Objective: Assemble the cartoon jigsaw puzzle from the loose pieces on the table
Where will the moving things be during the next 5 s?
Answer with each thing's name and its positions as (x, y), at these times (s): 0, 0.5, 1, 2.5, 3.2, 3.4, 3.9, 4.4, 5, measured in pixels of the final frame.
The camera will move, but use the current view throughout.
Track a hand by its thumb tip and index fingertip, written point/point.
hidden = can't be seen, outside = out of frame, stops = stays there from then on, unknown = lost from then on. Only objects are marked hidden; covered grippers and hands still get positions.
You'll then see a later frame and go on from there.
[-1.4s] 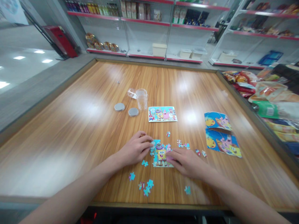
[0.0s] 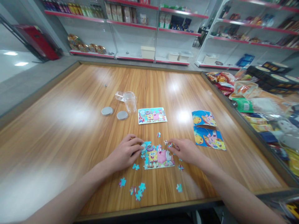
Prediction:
left hand: (140, 150)/(144, 151) (140, 151)/(144, 151) (140, 151)/(144, 151) (134, 152)/(135, 152) (134, 156)/(136, 155) (134, 156)/(137, 156) (135, 155)/(136, 154) (135, 156)/(134, 156) (137, 160)/(135, 157)
right hand: (171, 148)/(169, 144) (170, 147)/(166, 143) (172, 146)/(167, 144) (177, 147)/(179, 148) (176, 148)/(178, 149) stops

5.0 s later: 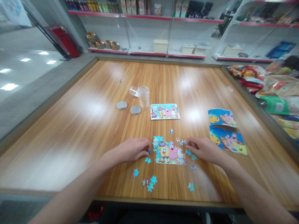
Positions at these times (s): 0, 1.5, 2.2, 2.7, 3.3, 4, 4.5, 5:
turquoise puzzle piece: (148, 161) (148, 161) (148, 161) (149, 161) (148, 150) (148, 151) (152, 152) (152, 153)
dark blue and purple puzzle piece: (149, 152) (152, 153) (143, 152) hidden hidden hidden hidden hidden
left hand: (149, 154)/(147, 151) (152, 156)/(149, 153) (142, 153)/(140, 151) (147, 163)/(147, 160) (148, 154)/(143, 152) (146, 153)/(146, 151) (147, 148)/(144, 149) (151, 155)/(149, 154)
right hand: (188, 147)/(189, 148) (189, 148)/(189, 149) (188, 148)/(189, 149) (188, 148)/(189, 149) (188, 146)/(189, 148) (196, 139)/(196, 141) (194, 140)/(194, 142) (193, 142)/(193, 143)

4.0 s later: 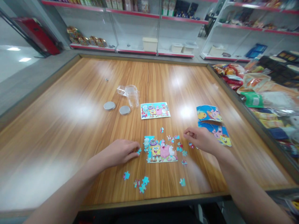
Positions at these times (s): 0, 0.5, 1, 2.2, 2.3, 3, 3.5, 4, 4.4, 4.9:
turquoise puzzle piece: (139, 151) (143, 153) (144, 153) (142, 150) (142, 150) (140, 144) stops
red and pink puzzle piece: (191, 145) (191, 145) (191, 145) (191, 145) (191, 145) (191, 145) (191, 145) (190, 144) (182, 142) (182, 143)
left hand: (138, 154)/(137, 152) (138, 149)/(136, 150) (142, 156)/(141, 155) (139, 149)/(136, 151) (139, 149)/(135, 152) (138, 149)/(135, 151) (138, 149)/(137, 149) (141, 153)/(145, 148) (141, 153)/(146, 151) (137, 148)/(137, 145)
right hand: (186, 135)/(186, 137) (184, 137)/(184, 139) (183, 138)/(183, 139) (182, 139)/(183, 140) (182, 139)/(183, 140) (182, 139)/(183, 140) (187, 135)/(186, 137) (192, 144)/(195, 143) (187, 141)/(186, 143) (184, 143)/(186, 143)

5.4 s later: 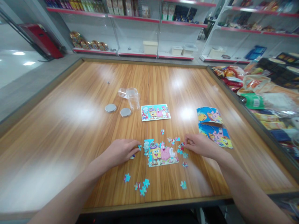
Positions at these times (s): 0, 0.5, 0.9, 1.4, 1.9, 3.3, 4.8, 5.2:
red and pink puzzle piece: (182, 144) (182, 144) (183, 142) (184, 142) (185, 141) (183, 141) (167, 150) (166, 151)
left hand: (138, 149)/(139, 147) (138, 150)/(139, 147) (138, 149)/(139, 146) (142, 154)/(145, 152) (142, 154)/(146, 151) (142, 154)/(146, 151) (143, 155)/(148, 150) (144, 156)/(148, 153)
right hand: (185, 145)/(188, 145) (185, 144)/(184, 143) (185, 142)/(187, 142) (185, 142)/(186, 140) (185, 143)/(186, 140) (185, 144)/(185, 140) (170, 150)/(169, 149) (173, 156)/(168, 158)

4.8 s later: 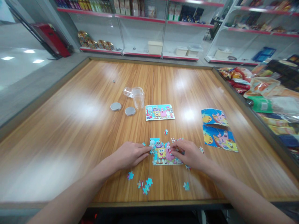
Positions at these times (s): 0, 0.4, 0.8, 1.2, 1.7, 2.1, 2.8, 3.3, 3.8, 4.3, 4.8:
red and pink puzzle piece: (171, 150) (168, 151) (169, 151) (168, 152) (165, 153) (166, 152) (166, 152) (167, 152) (175, 155) stops
right hand: (174, 151)/(172, 150) (176, 156)/(171, 159) (175, 158)/(171, 161) (176, 160)/(171, 163) (175, 159)/(168, 159) (174, 159)/(168, 157) (174, 159)/(168, 156) (174, 158)/(168, 155) (183, 145)/(179, 145) (172, 143)/(167, 135) (171, 141)/(167, 136)

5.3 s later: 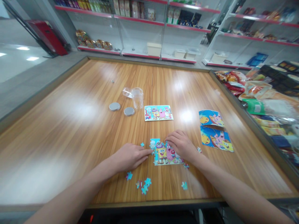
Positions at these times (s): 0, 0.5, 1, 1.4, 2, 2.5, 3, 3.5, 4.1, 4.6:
turquoise piece with pink and white stripe: (165, 142) (168, 145) (169, 148) hidden hidden hidden hidden hidden hidden hidden
left hand: (146, 157)/(152, 153) (146, 157)/(152, 152) (147, 156)/(153, 152) (150, 161)/(156, 158) (151, 162)/(157, 158) (152, 163)/(161, 160) (147, 153)/(153, 148) (144, 149)/(150, 146) stops
right hand: (168, 142)/(166, 141) (170, 143)/(169, 143) (170, 143)/(170, 146) (171, 150)/(171, 146) (168, 151)/(165, 151) (167, 157)/(165, 156) (167, 161)/(164, 158) (168, 167)/(162, 156) stops

